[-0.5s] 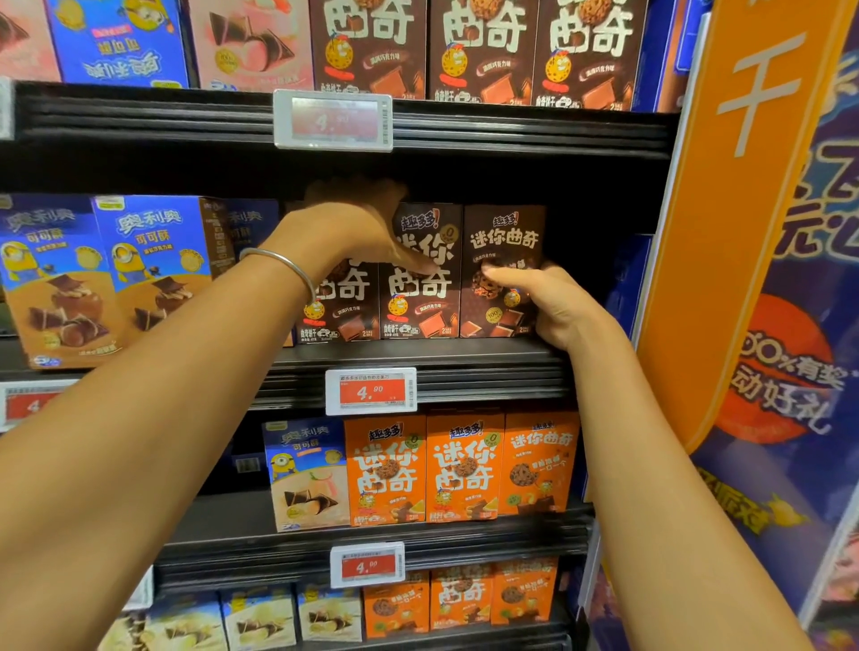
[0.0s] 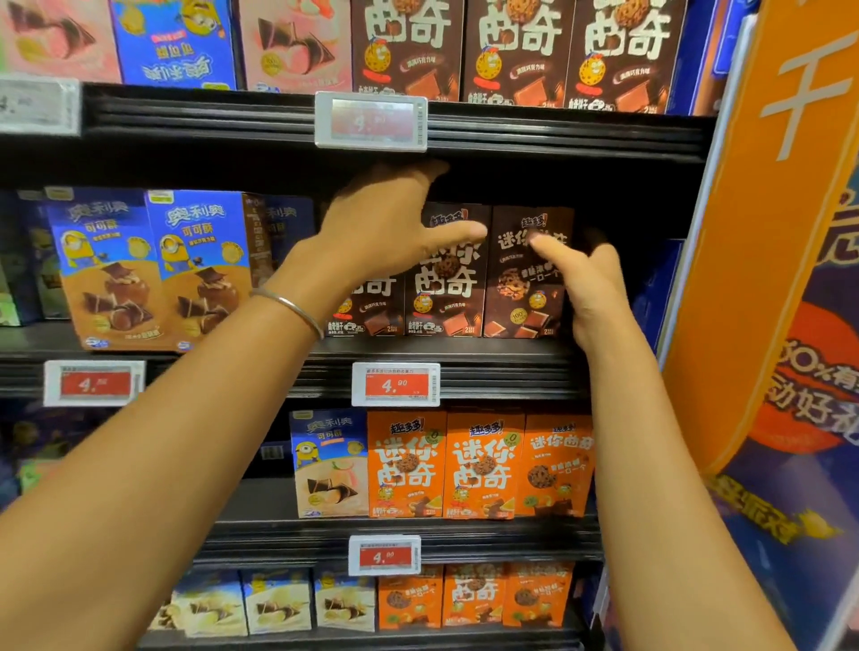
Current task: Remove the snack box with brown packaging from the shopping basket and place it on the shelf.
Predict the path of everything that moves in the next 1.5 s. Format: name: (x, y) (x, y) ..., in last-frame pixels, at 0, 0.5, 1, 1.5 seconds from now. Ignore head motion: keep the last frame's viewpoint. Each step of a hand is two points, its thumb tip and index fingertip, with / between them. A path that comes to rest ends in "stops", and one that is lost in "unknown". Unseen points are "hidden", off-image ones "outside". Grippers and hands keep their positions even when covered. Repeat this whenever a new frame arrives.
left hand: (484, 224)/(440, 165) (187, 235)/(67, 185) (194, 290)/(39, 240) (192, 287)/(54, 234)
right hand: (524, 236)/(570, 242) (318, 234)/(358, 219) (243, 269)/(317, 240) (250, 265)/(314, 240)

